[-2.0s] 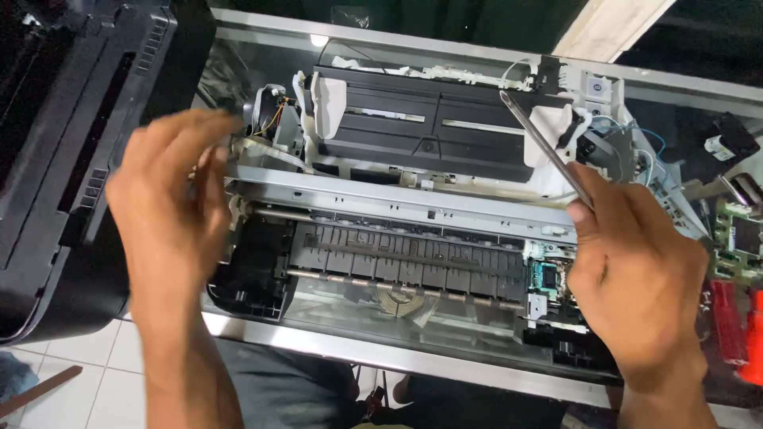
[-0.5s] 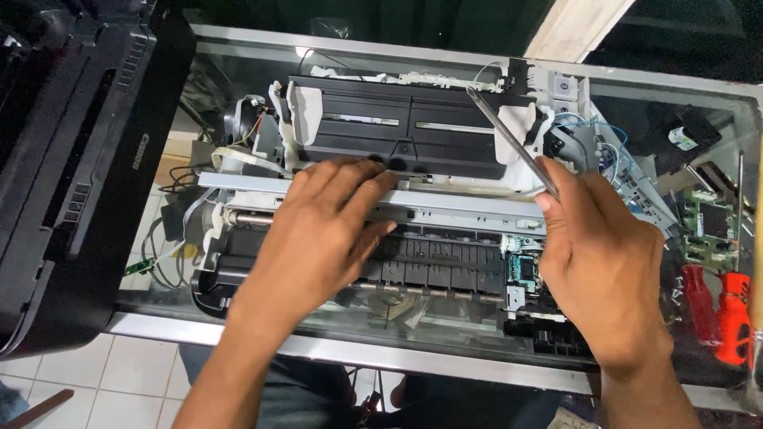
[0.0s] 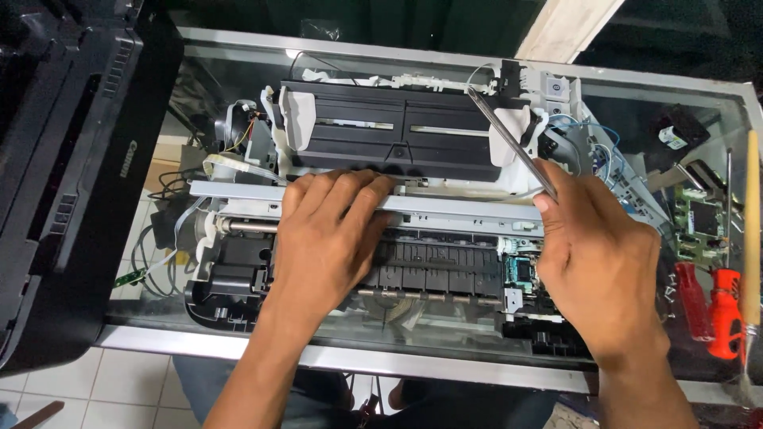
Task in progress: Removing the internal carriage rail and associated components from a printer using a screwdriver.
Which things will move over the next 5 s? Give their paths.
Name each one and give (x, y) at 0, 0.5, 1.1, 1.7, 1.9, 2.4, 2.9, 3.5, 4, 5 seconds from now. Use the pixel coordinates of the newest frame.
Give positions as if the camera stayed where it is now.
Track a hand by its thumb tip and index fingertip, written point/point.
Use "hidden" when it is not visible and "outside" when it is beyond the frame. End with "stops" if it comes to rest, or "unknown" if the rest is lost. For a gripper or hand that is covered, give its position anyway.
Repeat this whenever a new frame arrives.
long screwdriver with black handle: (554, 195) (554, 195) (531, 211) (725, 252) outside outside outside stops
left hand: (384, 205)/(390, 181) (381, 199)/(382, 178) (389, 207)/(384, 176) (396, 206)/(390, 176) (395, 208)/(388, 173) (556, 305)/(560, 275) (634, 306)/(654, 308) (684, 285)/(643, 290) (647, 294)/(675, 297) (669, 284)/(685, 274)
right hand: (547, 196)/(545, 165) (557, 194)/(541, 169) (524, 217)/(523, 183) (706, 261)/(659, 226) outside/(710, 253) outside outside outside stops

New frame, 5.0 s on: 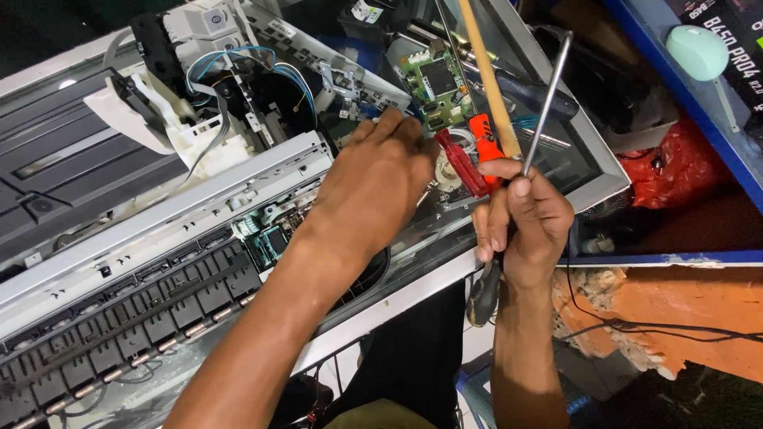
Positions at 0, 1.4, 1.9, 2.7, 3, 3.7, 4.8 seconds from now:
long screwdriver with black handle: (523, 178) (540, 175) (531, 174) (479, 182) (490, 180) (488, 182) (495, 180)
left hand: (408, 178)/(422, 158) (307, 196)/(323, 166) (283, 200)/(307, 175) (346, 179)/(349, 169) (310, 121)/(333, 111) (376, 133)/(395, 143) (387, 171)/(402, 169)
right hand: (518, 184)/(485, 165) (535, 175)/(505, 157) (525, 175)/(497, 158) (474, 169)/(447, 168) (485, 169)/(457, 163) (487, 165)/(458, 169) (498, 165)/(466, 165)

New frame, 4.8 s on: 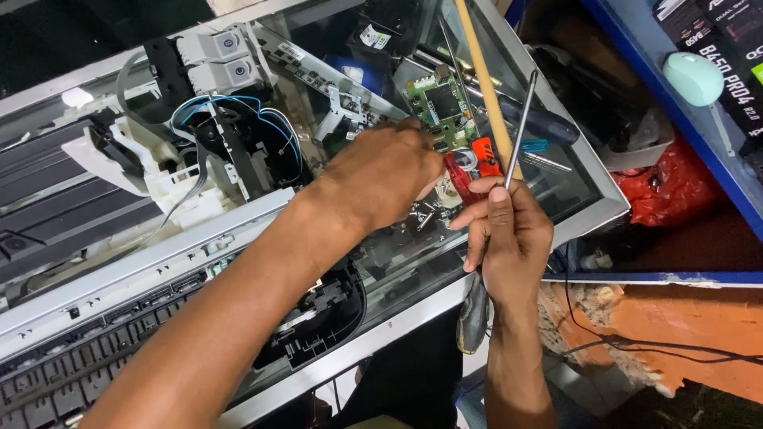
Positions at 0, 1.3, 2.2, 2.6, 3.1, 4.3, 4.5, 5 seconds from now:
long screwdriver with black handle: (502, 205) (501, 204) (503, 203) (502, 203) (501, 204) (493, 212) (504, 217) (346, 405)
small silver screw: hidden hidden hidden hidden hidden outside outside (140, 420)
left hand: (394, 192)/(409, 190) (400, 223)/(407, 202) (391, 224)/(410, 207) (396, 223)/(413, 210) (394, 223)/(415, 210) outside outside outside/(137, 408)
right hand: (505, 190)/(473, 189) (504, 191)/(473, 188) (505, 190)/(473, 187) (505, 190)/(474, 187) (504, 189)/(473, 186) (488, 191)/(462, 192) (499, 190)/(475, 184) (326, 400)/(314, 374)

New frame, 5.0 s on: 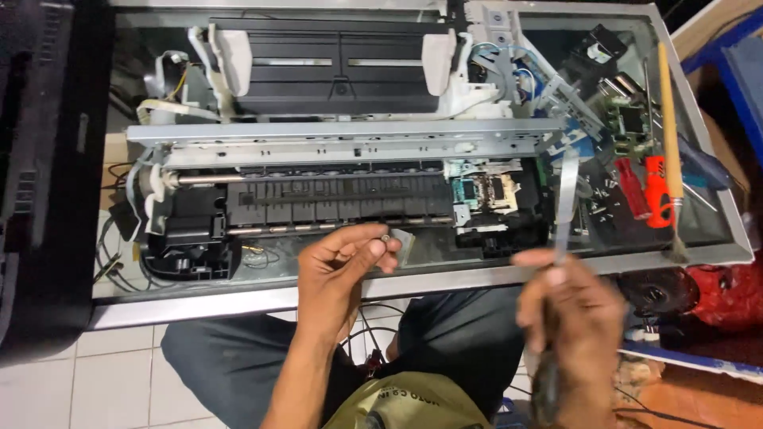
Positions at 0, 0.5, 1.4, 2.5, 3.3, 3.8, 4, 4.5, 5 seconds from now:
long screwdriver with black handle: (557, 280) (456, 302) (544, 286) (569, 270) (645, 261) (623, 220) (638, 214) (662, 218) (649, 210)
small silver screw: (386, 238) (383, 238) (401, 252) (505, 285) (592, 248) (597, 228) hidden hidden hidden
left hand: (382, 248)/(385, 230) (380, 247)/(379, 235) (402, 258)/(394, 251) (512, 276)/(507, 272) (590, 284)/(591, 262) (607, 259)/(615, 241) (588, 258)/(611, 244) (598, 262)/(601, 241) (601, 263)/(599, 242)
right hand: (549, 268)/(520, 258) (451, 297)/(421, 293) (558, 281)/(518, 287) (495, 293)/(506, 285) (595, 255)/(596, 247) (587, 236)/(597, 218) (598, 237)/(608, 220) (633, 227)/(624, 215) (625, 226)/(624, 206)

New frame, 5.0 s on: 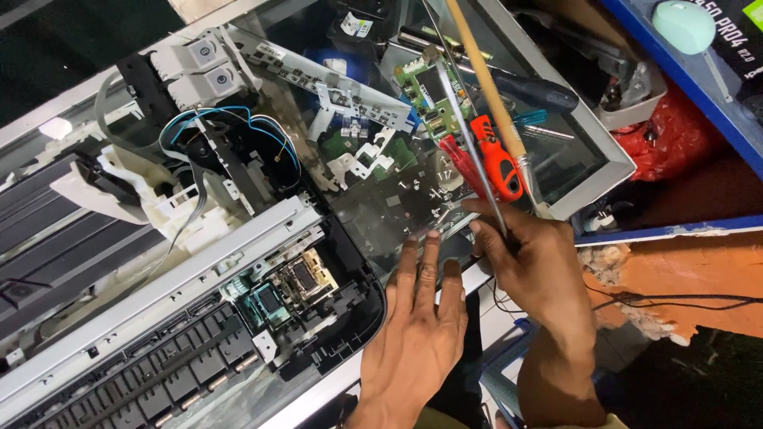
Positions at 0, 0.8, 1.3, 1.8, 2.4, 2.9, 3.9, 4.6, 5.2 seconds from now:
long screwdriver with black handle: (490, 197) (485, 163) (469, 152) (551, 159) (455, 165) (444, 159) (525, 298) (307, 405) outside
small silver screw: hidden hidden hidden hidden hidden hidden (447, 373) outside outside
left hand: (460, 295)/(451, 267) (458, 292)/(450, 270) (454, 297)/(449, 265) (454, 297)/(449, 271) (455, 293)/(446, 269) (457, 297)/(444, 278) (443, 374)/(452, 348) outside outside
right hand: (474, 227)/(465, 201) (477, 186)/(461, 163) (455, 170)/(437, 166) (508, 190)/(506, 173) (438, 192)/(436, 173) (434, 180)/(435, 179) (453, 379)/(439, 363) outside outside

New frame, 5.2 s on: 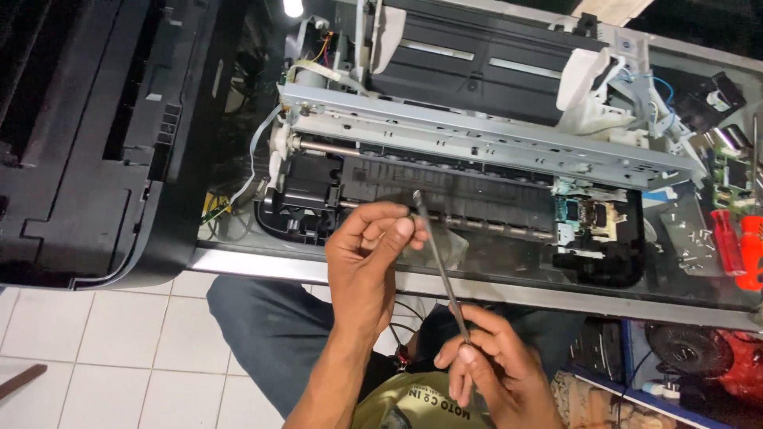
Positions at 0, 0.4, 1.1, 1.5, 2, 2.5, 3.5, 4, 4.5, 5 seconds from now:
long screwdriver with black handle: (463, 328) (462, 335) (459, 349) (452, 342) (415, 297) (384, 280) (369, 283) (354, 279) (338, 281) (346, 277)
small silver screw: (411, 218) (411, 201) (404, 213) (406, 209) (384, 151) (361, 131) (363, 126) stops
left hand: (409, 226)/(407, 214) (404, 207)/(411, 194) (399, 210)/(412, 210) (399, 209)/(415, 205) (388, 208)/(416, 198) (369, 216)/(402, 203) (340, 273)/(359, 237) (330, 364)/(364, 398) (305, 370)/(353, 378) (312, 374)/(366, 364)
right hand: (468, 348)/(455, 307) (469, 355)/(456, 325) (471, 373)/(449, 345) (462, 360)/(442, 335) (421, 324)/(401, 300) (384, 295)/(368, 274) (369, 281)/(348, 264) (355, 271)/(341, 269) (338, 261)/(323, 254) (342, 254)/(325, 245)

